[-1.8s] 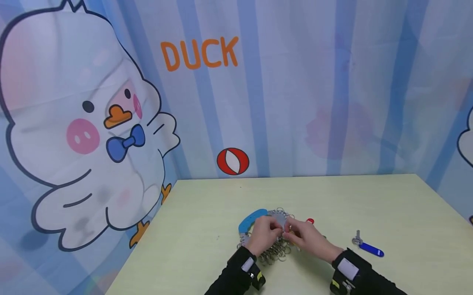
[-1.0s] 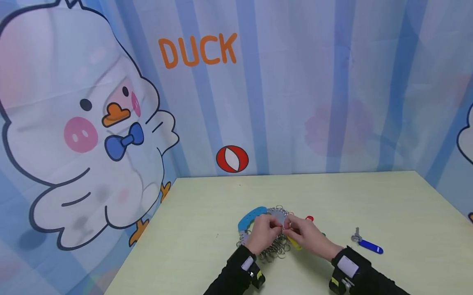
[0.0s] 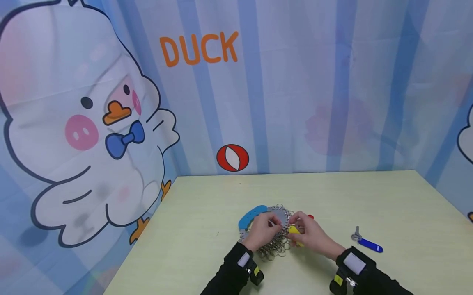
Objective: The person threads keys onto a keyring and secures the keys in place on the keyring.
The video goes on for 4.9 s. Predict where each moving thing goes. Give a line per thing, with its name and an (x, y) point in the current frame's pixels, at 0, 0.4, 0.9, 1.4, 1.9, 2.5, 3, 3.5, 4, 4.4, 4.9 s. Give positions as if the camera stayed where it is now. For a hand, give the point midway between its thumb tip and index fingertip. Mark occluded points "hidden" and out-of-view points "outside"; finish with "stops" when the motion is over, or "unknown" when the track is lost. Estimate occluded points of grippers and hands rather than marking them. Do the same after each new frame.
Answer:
key with yellow tag: (296, 234) (300, 222) (302, 219) (303, 219) (303, 219) (303, 220) (303, 220) (303, 219) (303, 221) (305, 232) (300, 241)
left hand: (278, 221) (282, 226) (281, 221) (281, 222) (281, 221) (281, 222) (281, 222) (281, 222) (281, 222) (282, 225) (282, 237)
right hand: (284, 222) (288, 217) (293, 211) (294, 211) (294, 212) (294, 212) (294, 212) (294, 212) (293, 215) (298, 220) (313, 212)

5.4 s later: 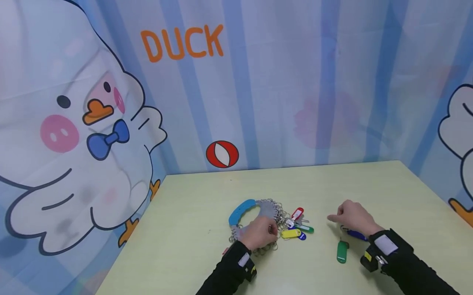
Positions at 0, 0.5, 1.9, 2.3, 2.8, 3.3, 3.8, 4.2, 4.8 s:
key with green tag: (342, 249) (341, 249) (283, 237) (285, 235) (283, 236) (281, 237) (280, 238) (282, 238) (284, 230)
left hand: (273, 230) (273, 228) (269, 221) (269, 219) (268, 216) stops
right hand: (326, 215) (326, 229) (269, 222) (270, 219) (268, 221) (266, 220) (268, 220) (269, 221) (270, 213)

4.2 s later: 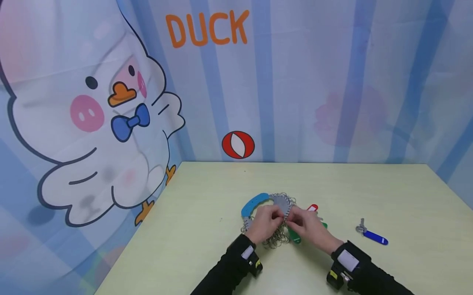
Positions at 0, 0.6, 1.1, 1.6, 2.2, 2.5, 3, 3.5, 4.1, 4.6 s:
key with green tag: (294, 236) (297, 229) (299, 227) (300, 226) (301, 228) (298, 226) (298, 230) (297, 226) stops
right hand: (282, 218) (283, 210) (284, 209) (285, 208) (285, 209) (285, 207) (284, 211) (285, 206) stops

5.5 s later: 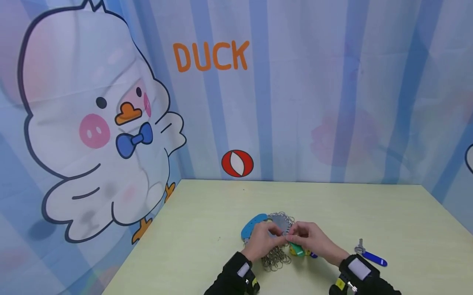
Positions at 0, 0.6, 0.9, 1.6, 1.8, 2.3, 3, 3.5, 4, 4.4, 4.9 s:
key with green tag: (296, 248) (302, 230) (303, 233) (303, 234) (303, 234) (303, 234) (303, 233) (304, 234) (306, 236) (307, 244) (310, 245)
left hand: (282, 230) (283, 232) (282, 232) (282, 232) (282, 232) (282, 233) (282, 233) (282, 233) (283, 237) (285, 250) (284, 245)
right hand: (283, 229) (290, 223) (293, 223) (294, 223) (294, 223) (294, 223) (295, 223) (295, 222) (297, 225) (303, 229) (324, 226)

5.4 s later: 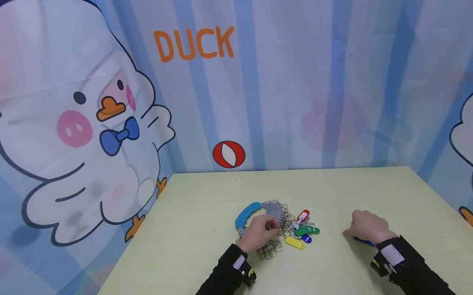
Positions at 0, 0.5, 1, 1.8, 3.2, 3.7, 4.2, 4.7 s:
key with blue tag: (362, 240) (335, 227) (315, 224) (292, 238) (290, 240) (291, 241) (291, 233) (293, 233)
right hand: (340, 225) (324, 218) (303, 209) (274, 224) (275, 223) (275, 223) (277, 216) (276, 219)

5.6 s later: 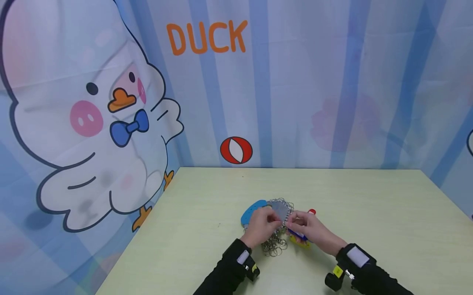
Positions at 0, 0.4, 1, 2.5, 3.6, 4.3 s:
key with blue tag: (298, 234) (297, 232) (296, 233) (301, 219) stops
right hand: (282, 218) (282, 216) (282, 217) (290, 212) stops

